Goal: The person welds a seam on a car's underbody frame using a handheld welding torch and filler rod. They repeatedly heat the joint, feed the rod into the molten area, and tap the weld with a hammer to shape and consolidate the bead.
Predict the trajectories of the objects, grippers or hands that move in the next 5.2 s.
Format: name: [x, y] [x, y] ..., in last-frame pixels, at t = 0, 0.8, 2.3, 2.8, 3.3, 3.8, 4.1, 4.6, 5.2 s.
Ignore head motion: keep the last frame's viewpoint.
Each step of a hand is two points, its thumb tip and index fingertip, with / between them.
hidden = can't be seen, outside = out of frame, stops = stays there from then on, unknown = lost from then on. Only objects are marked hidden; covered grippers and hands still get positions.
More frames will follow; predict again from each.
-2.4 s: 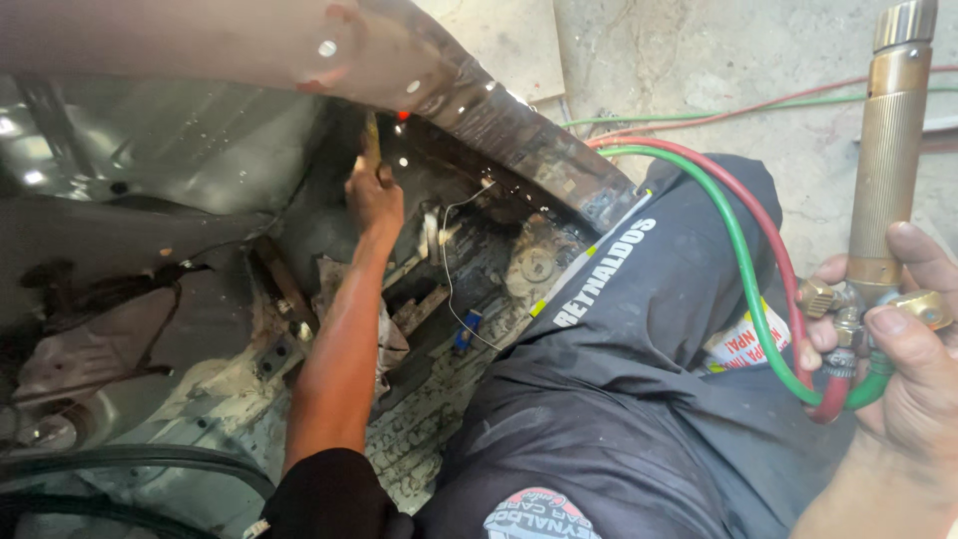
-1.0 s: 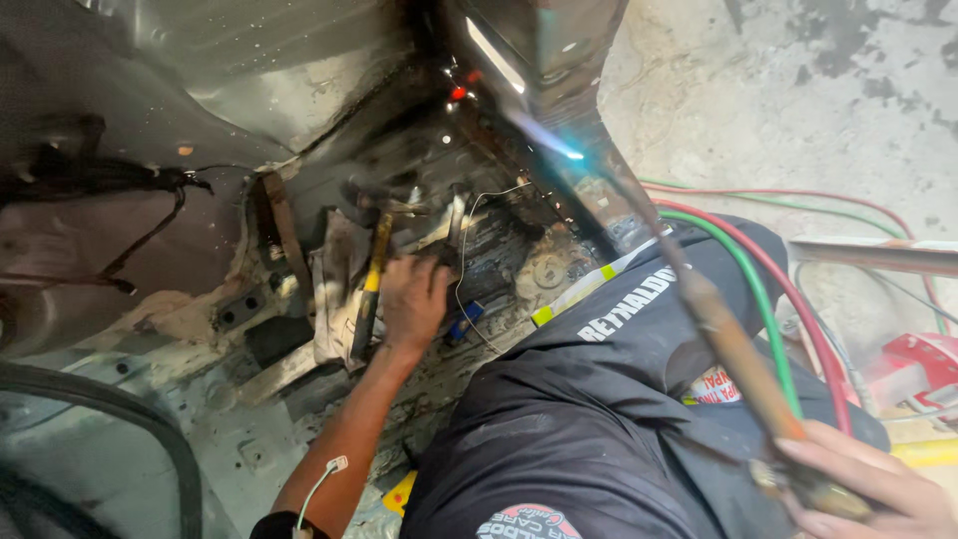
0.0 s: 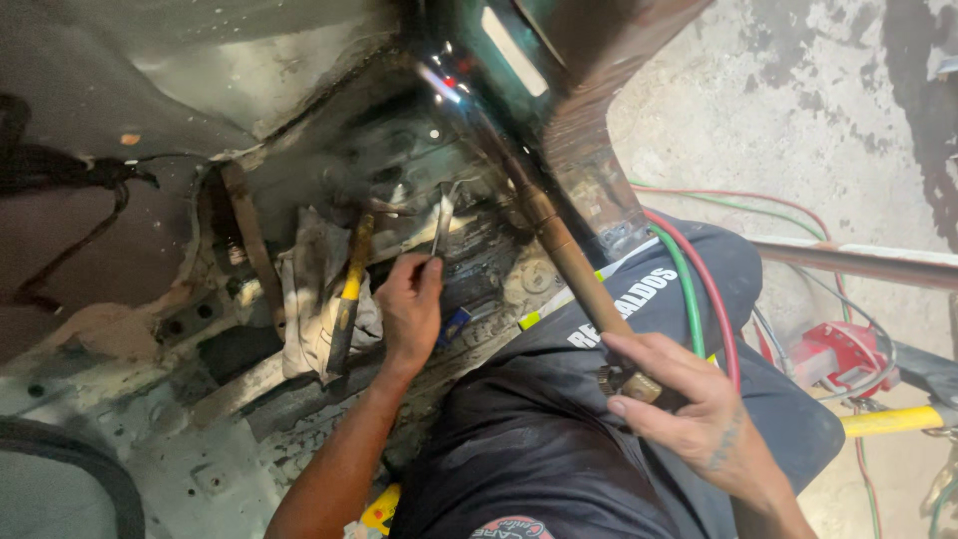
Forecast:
brass welding torch: [557, 240] [550, 207] [559, 202] stops
thin bent filler rod: [436, 247] [410, 241] [417, 215] stops
left hand: [435, 263]/[434, 263] [404, 243]/[404, 239] [405, 220]/[415, 217] [405, 220]/[416, 218] [408, 218]/[418, 215] stops
right hand: [616, 409]/[608, 339] [584, 310]/[570, 262] [596, 280]/[574, 238] [596, 279]/[575, 240] [600, 280]/[580, 240] stops

